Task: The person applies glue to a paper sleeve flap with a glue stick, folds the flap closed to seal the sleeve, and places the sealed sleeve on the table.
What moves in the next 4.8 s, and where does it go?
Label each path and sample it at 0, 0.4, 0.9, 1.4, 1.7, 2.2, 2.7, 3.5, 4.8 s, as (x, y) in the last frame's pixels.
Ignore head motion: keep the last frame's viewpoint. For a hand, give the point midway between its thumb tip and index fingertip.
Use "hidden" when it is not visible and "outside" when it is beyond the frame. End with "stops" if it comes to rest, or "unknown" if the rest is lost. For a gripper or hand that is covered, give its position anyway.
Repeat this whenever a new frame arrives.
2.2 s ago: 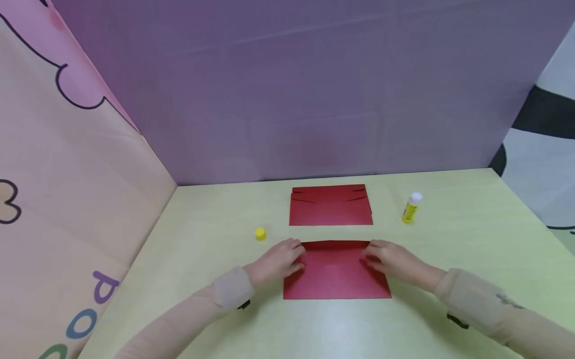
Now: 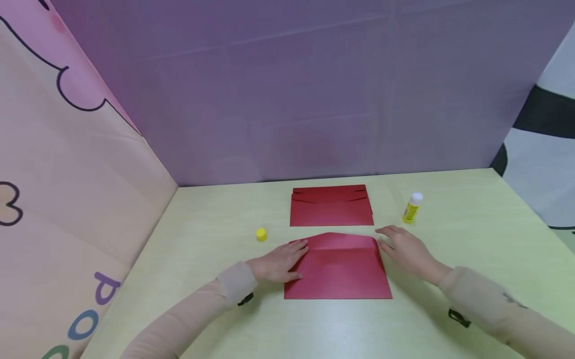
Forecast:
yellow glue stick: (412, 207) (412, 207) (412, 207) (413, 208) (408, 209) (390, 210) (371, 222) (337, 243) (321, 250)
right hand: (379, 238) (407, 224) (418, 213) (413, 209) (411, 208) (390, 213) (372, 221) (335, 243) (318, 250)

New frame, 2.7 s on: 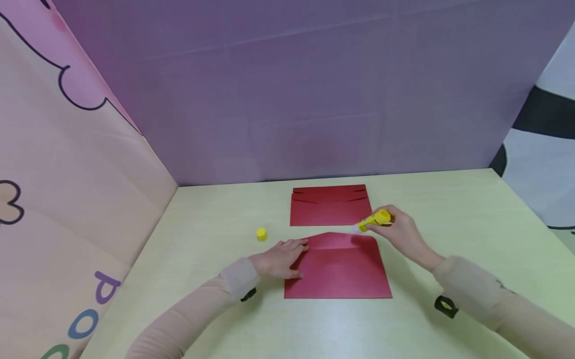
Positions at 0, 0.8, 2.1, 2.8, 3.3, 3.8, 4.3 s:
yellow glue stick: (371, 221) (338, 242) (322, 249) (332, 250) (347, 250) (353, 251) (347, 251)
right hand: (372, 221) (336, 242) (318, 250) (329, 251) (345, 251) (352, 251) (346, 251)

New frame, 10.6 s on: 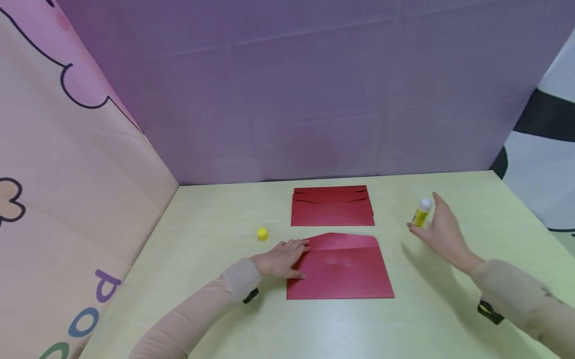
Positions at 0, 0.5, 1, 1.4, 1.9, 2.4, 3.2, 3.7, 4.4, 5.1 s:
right hand: (423, 209) (391, 221) (367, 245) (362, 257) (360, 253) (358, 252) (360, 264) (360, 267) (361, 269) (336, 274)

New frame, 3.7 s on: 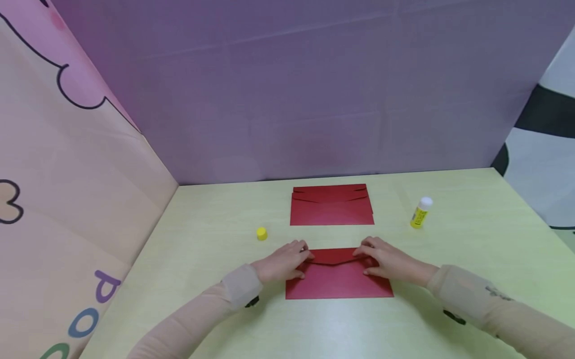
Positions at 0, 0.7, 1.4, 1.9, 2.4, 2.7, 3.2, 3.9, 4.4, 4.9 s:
right hand: (360, 266) (360, 268) (335, 273) (326, 277) (329, 276) (340, 275) (353, 270) (354, 271) (338, 275) (325, 275)

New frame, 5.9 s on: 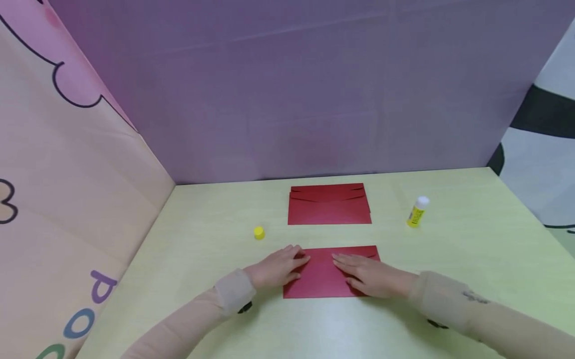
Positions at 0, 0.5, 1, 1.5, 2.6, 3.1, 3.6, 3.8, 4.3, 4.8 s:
red paper envelope: (334, 271) (334, 271) (334, 271) (334, 271) (332, 244) (332, 228) (331, 221) stops
left hand: (308, 269) (304, 269) (295, 258) (285, 261) (287, 238) (288, 223) unknown
right hand: (339, 272) (356, 268) (368, 254) (385, 255) (379, 237) (376, 221) (372, 215) stops

